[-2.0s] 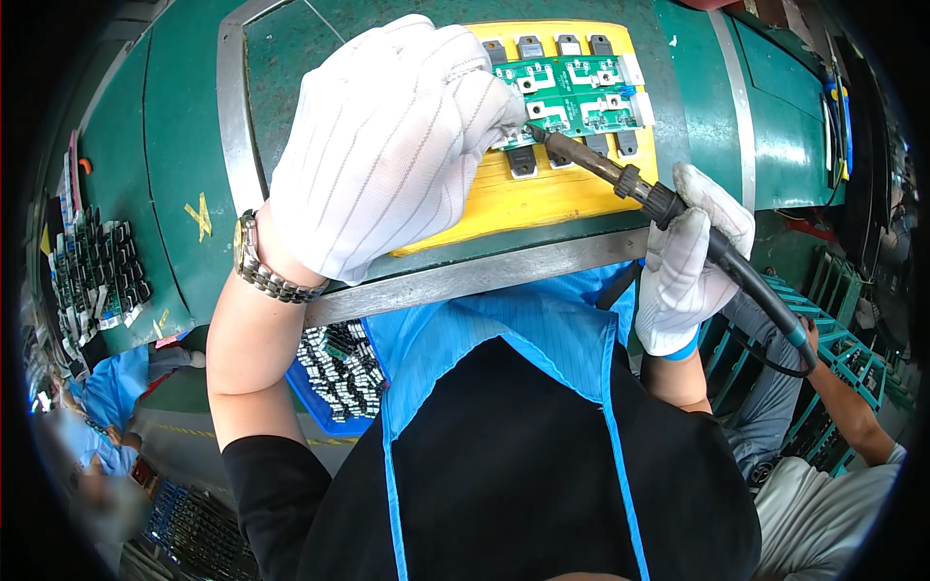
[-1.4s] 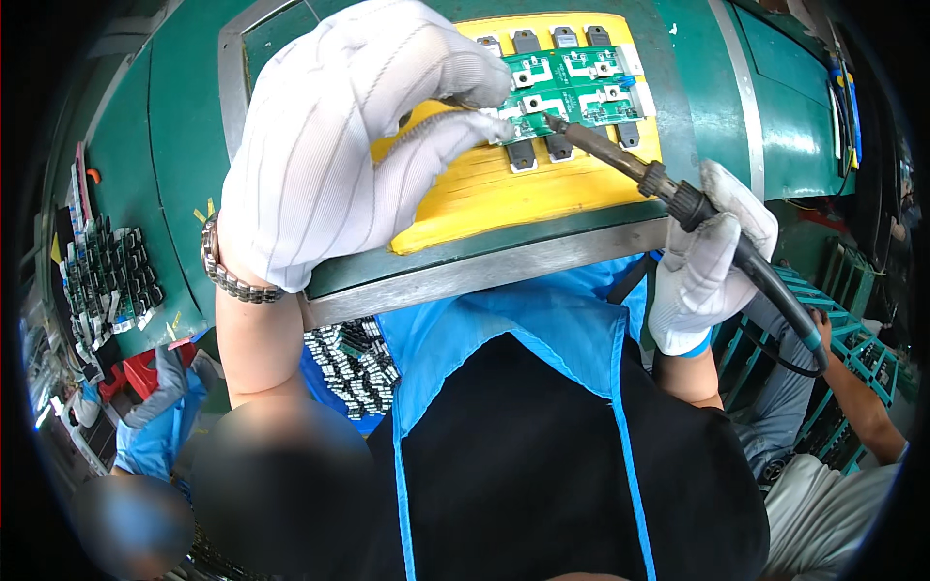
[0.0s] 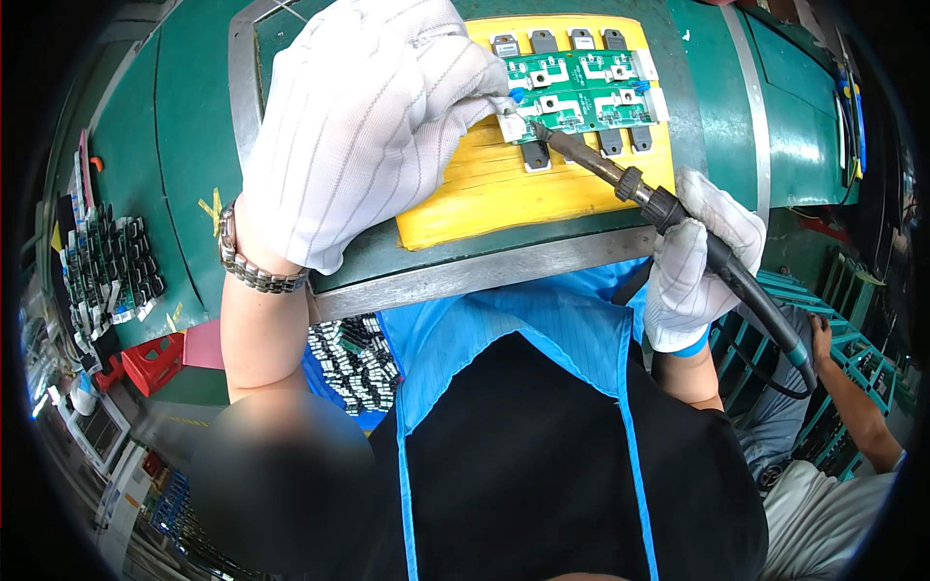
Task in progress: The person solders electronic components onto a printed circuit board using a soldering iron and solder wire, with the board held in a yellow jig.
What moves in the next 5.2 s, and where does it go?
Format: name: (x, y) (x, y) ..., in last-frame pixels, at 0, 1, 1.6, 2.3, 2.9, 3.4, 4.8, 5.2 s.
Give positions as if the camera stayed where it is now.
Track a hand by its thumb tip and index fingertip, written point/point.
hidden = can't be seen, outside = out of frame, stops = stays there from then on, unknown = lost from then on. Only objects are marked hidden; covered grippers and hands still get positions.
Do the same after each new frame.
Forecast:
soldering iron: (667, 212) (657, 209) (737, 218) (690, 160) (640, 140) (683, 202) (668, 230) (720, 216)
solder wire: (296, 13) (316, 16) (240, 35) (202, 69) (185, 129) (224, 52) (357, 121) (425, 185)
yellow jig with green circuit board: (538, 134) (538, 134) (538, 134) (529, 117) (503, 102) (537, 137) (562, 125) (562, 125)
left hand: (459, 102)/(490, 76) (468, 116)/(522, 100) (401, 18)/outside (388, 25)/(381, 17) (328, 81)/(336, 71) outside (557, 284)/(589, 269) (401, 224)/(395, 212)
right hand: (656, 222)/(684, 186) (638, 225)/(670, 181) (762, 243)/(755, 198) (649, 160)/(669, 125) (602, 169)/(610, 129) (601, 247)/(658, 213) (604, 269)/(612, 265) (649, 233)/(682, 242)

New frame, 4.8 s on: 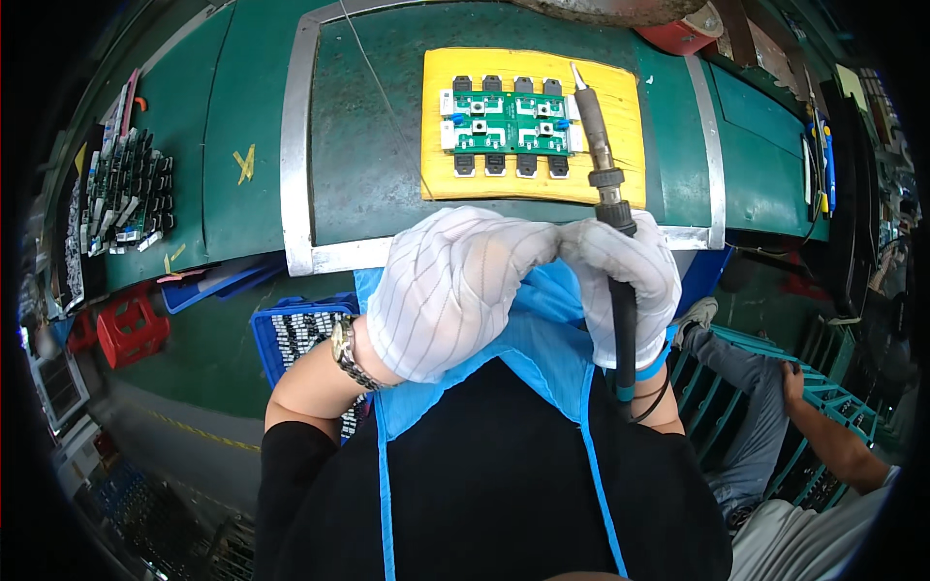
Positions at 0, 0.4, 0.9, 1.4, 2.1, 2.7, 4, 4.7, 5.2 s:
soldering iron: (615, 218) (660, 206) (636, 187) (627, 184) (677, 191) (576, 203) (577, 205) (585, 207) (576, 203)
solder wire: (387, 105) (425, 157) (558, 240) (557, 241) (274, 138) (429, 181) (441, 177) (343, 159) (336, 147)
left hand: (518, 261)/(544, 237) (400, 184)/(399, 173) (503, 250)/(516, 228) (513, 243)/(512, 233) (370, 199)/(367, 195) (413, 231)/(413, 221) (433, 212)/(430, 200) (440, 201)/(436, 199) (447, 194)/(447, 182)
right hand: (562, 257)/(564, 237) (601, 226)/(625, 224) (603, 196)/(610, 174) (600, 203)/(601, 179) (668, 237)/(685, 183) (564, 217)/(583, 182) (566, 218)/(588, 185) stops

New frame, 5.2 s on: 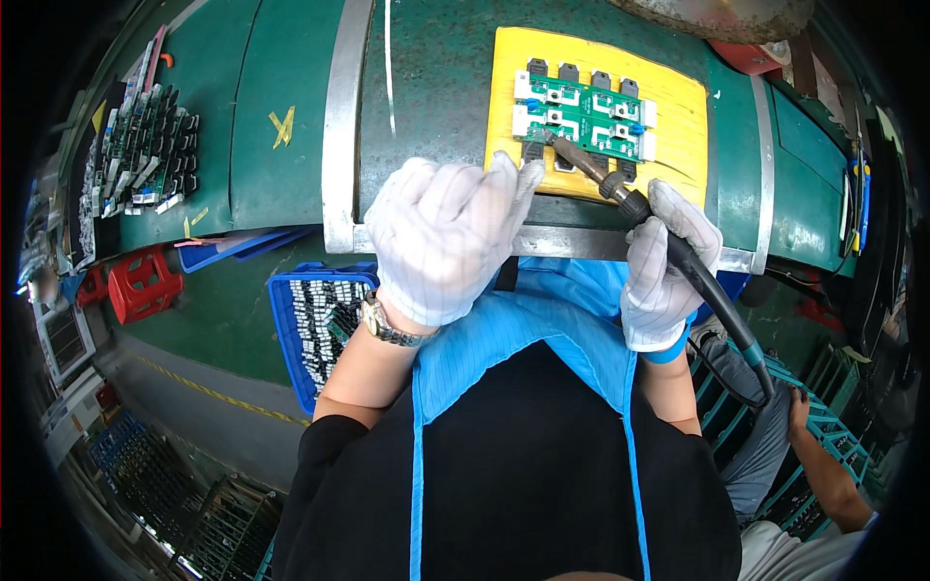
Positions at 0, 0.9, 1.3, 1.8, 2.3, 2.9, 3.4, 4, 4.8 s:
soldering iron: (639, 212) (654, 216) (663, 221) (667, 220) (658, 219) (664, 222) (690, 230) (740, 234) (657, 223)
solder wire: (392, 119) (403, 123) (406, 124) (419, 117) (433, 116) (437, 113) (448, 103) (383, 131) (397, 130)
left hand: (508, 184)/(514, 173) (507, 196)/(520, 165) (503, 188)/(528, 162) (494, 193)/(523, 162) (514, 180)/(532, 154) (520, 180)/(539, 150) (478, 175)/(509, 135) (473, 191)/(476, 179) (457, 183)/(462, 161)
right hand: (628, 225)/(654, 198) (659, 228)/(675, 198) (657, 233)/(671, 208) (672, 228)/(680, 207) (655, 228)/(675, 208) (669, 232)/(681, 201) (698, 238)/(689, 219) (770, 270)/(766, 216) (669, 237)/(673, 204)

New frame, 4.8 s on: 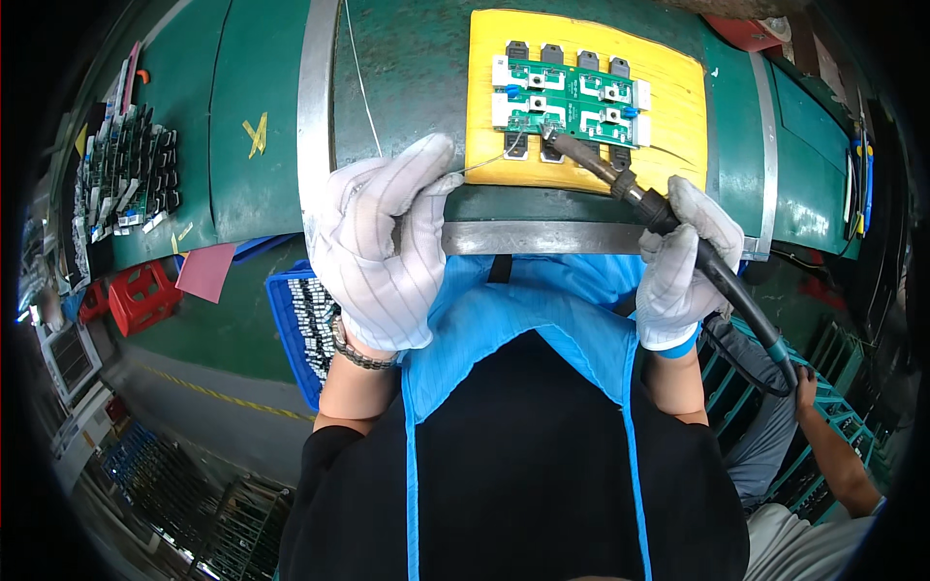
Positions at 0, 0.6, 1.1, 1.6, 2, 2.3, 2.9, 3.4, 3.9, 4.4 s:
soldering iron: (657, 212) (649, 206) (686, 216) (683, 214) (688, 218) (685, 218) (689, 219) (713, 233) (698, 227) (711, 239)
solder wire: (372, 128) (379, 124) (447, 101) (453, 95) (462, 94) (471, 82) (482, 77) (480, 82) (505, 72) (514, 74)
left hand: (440, 179)/(444, 155) (436, 176)/(440, 160) (509, 178)/(522, 144) (509, 168)/(526, 144) (514, 171)/(537, 140) (522, 161)/(545, 137) (530, 156)/(553, 135) (525, 154)/(548, 131) (547, 152)/(579, 131) (548, 158)/(591, 136)
right hand: (670, 227)/(674, 191) (646, 225)/(664, 184) (698, 223)/(705, 200) (696, 222)/(701, 194) (707, 224)/(704, 195) (701, 224)/(700, 197) (706, 228)/(710, 202) (730, 241)/(732, 218) (706, 238)/(712, 214) (716, 253)/(723, 225)

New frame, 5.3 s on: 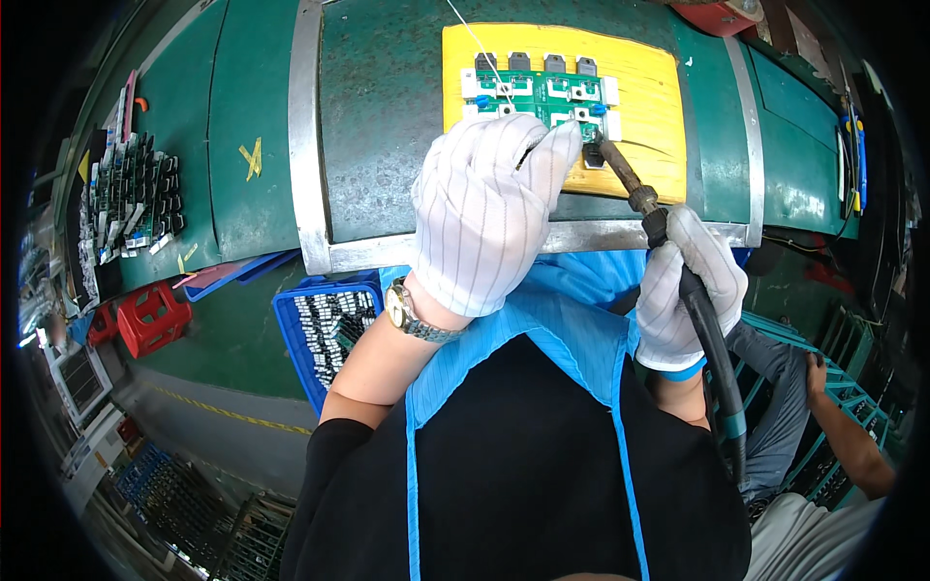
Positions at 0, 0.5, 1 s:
left hand: (556, 161)/(559, 139) (530, 156)/(565, 127) (557, 160)/(563, 141)

